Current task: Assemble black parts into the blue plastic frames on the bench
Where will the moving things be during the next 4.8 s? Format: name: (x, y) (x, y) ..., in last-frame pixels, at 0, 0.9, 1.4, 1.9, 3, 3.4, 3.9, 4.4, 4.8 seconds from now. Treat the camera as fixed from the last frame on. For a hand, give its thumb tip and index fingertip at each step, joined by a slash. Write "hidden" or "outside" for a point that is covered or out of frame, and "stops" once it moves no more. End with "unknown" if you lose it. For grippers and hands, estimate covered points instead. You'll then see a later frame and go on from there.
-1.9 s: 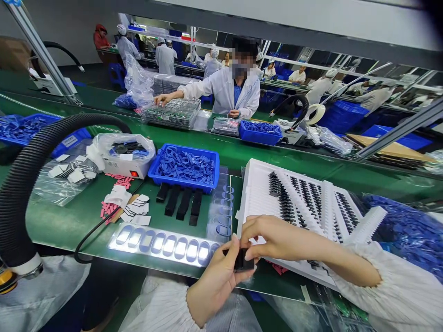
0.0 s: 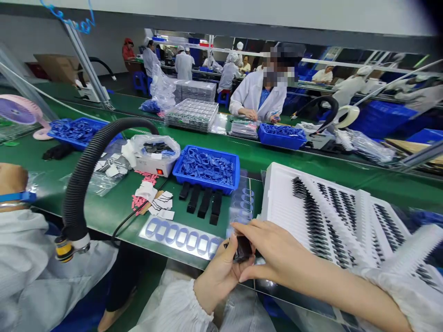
stack of black parts: (242, 248) (216, 254) (217, 264) (205, 251) (178, 202) (174, 208) stops
left hand: (236, 231)/(247, 237) (200, 236)/(216, 233) (196, 235)/(224, 241) (205, 250)/(216, 233) (168, 211)/(170, 202) (166, 211)/(171, 205) (172, 219)/(175, 211) (172, 215)/(175, 209) (171, 214)/(174, 209)
right hand: (241, 275)/(233, 230) (216, 259)/(201, 248) (219, 260)/(201, 256) (206, 251)/(192, 238) (177, 210)/(177, 193) (176, 218)/(180, 204) (175, 217)/(177, 202) (183, 209)/(187, 191) (187, 210)/(186, 195)

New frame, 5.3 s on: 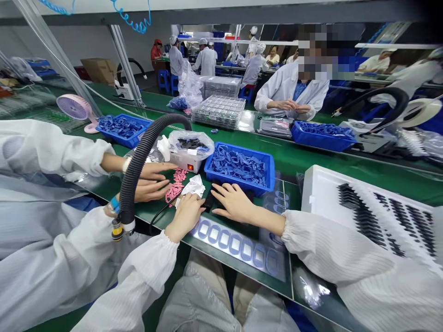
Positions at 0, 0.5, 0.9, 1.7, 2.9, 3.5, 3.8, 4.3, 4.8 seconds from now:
sheet of blue oval adhesive frames: (232, 243) (223, 237) (227, 240) (237, 245) (247, 250) stops
left hand: (203, 207)/(206, 203) (216, 246)/(214, 222) (220, 257)/(223, 224) (226, 267)/(228, 230) (218, 190)/(216, 177) (218, 191)/(215, 179) (220, 189)/(216, 180) (218, 188)/(213, 177) (197, 188)/(197, 177)
right hand: (214, 210)/(212, 191) (250, 258)/(244, 236) (234, 257)/(236, 235) (237, 265)/(242, 237) (255, 253)/(253, 240) (256, 259)/(254, 244) stops

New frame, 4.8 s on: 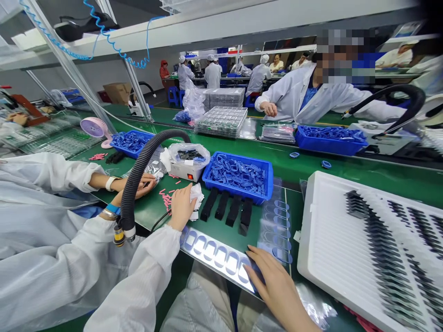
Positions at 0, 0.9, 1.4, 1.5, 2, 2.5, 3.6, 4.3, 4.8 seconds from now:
white wiping cloth: (196, 193) (193, 187) (206, 172) (205, 178) (200, 181) (206, 173) stops
left hand: (195, 196)/(195, 186) (191, 181)/(191, 178) (201, 174)/(205, 170) (200, 179)/(204, 174) (194, 175)/(194, 176) (201, 175)/(209, 168) (188, 194)/(191, 187) (172, 212)/(177, 208) (177, 207)/(179, 206)

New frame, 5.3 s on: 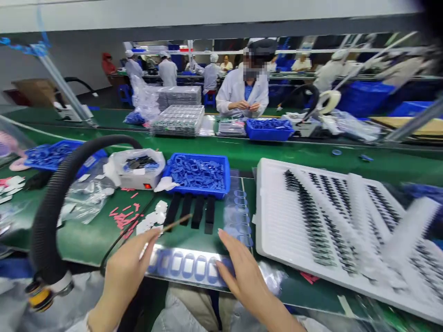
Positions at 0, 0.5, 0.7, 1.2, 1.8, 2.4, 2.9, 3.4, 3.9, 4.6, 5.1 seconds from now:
wooden tweezers: (173, 225) (328, 318) outside outside outside outside outside outside outside hidden hidden
clear film scraps: (272, 276) (272, 276) (272, 276) (272, 276) (272, 272) (270, 270) (272, 273) (272, 273) (270, 272) outside hidden
left hand: (154, 242)/(161, 230) outside/(274, 323) outside outside outside outside outside outside outside outside outside

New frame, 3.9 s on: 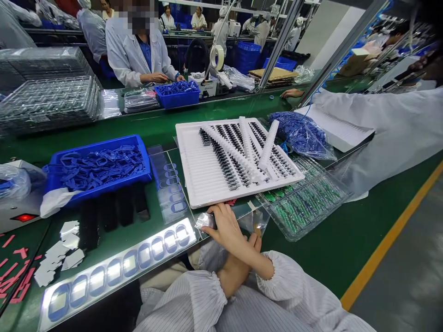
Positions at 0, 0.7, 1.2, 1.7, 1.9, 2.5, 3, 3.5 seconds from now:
clear film scraps: (205, 221) (257, 222) hidden hidden hidden hidden hidden hidden
clear plastic backing strips: (164, 177) (164, 177) (164, 177) (164, 177) (169, 186) (171, 183) (167, 176) (172, 187)
left hand: (252, 253)/(261, 245) (254, 245)/(260, 238) (264, 250)/(267, 247) (183, 232)/(174, 210) (200, 262)/(191, 227) (190, 252)/(190, 237) stops
right hand: (203, 226)/(208, 214) (264, 224)/(257, 224) (253, 225)/(253, 232) (171, 188)/(163, 184) (157, 166)/(157, 161) (148, 149)/(152, 149) (155, 144)/(156, 140) (151, 153)/(152, 151)

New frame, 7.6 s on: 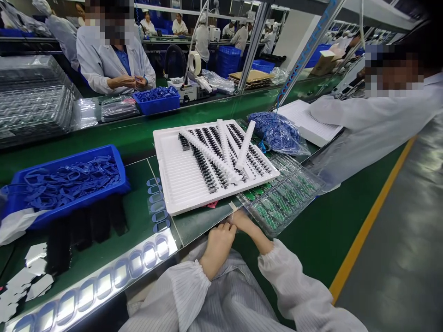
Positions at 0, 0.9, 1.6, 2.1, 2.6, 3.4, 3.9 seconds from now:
long white foam strip: (208, 154) (208, 154) (227, 147) (230, 151) (219, 142) (219, 142) hidden
left hand: (226, 235)/(232, 232) (243, 244)/(241, 243) (255, 241)/(244, 219) (247, 227)/(243, 226) (244, 230)/(239, 227) (236, 254)/(239, 232) unknown
right hand: (222, 215)/(223, 211) (247, 213)/(255, 220) (231, 160)/(235, 155) (236, 165)/(241, 161) (261, 239)/(241, 223) (195, 148)/(190, 146) (185, 149)/(183, 145)

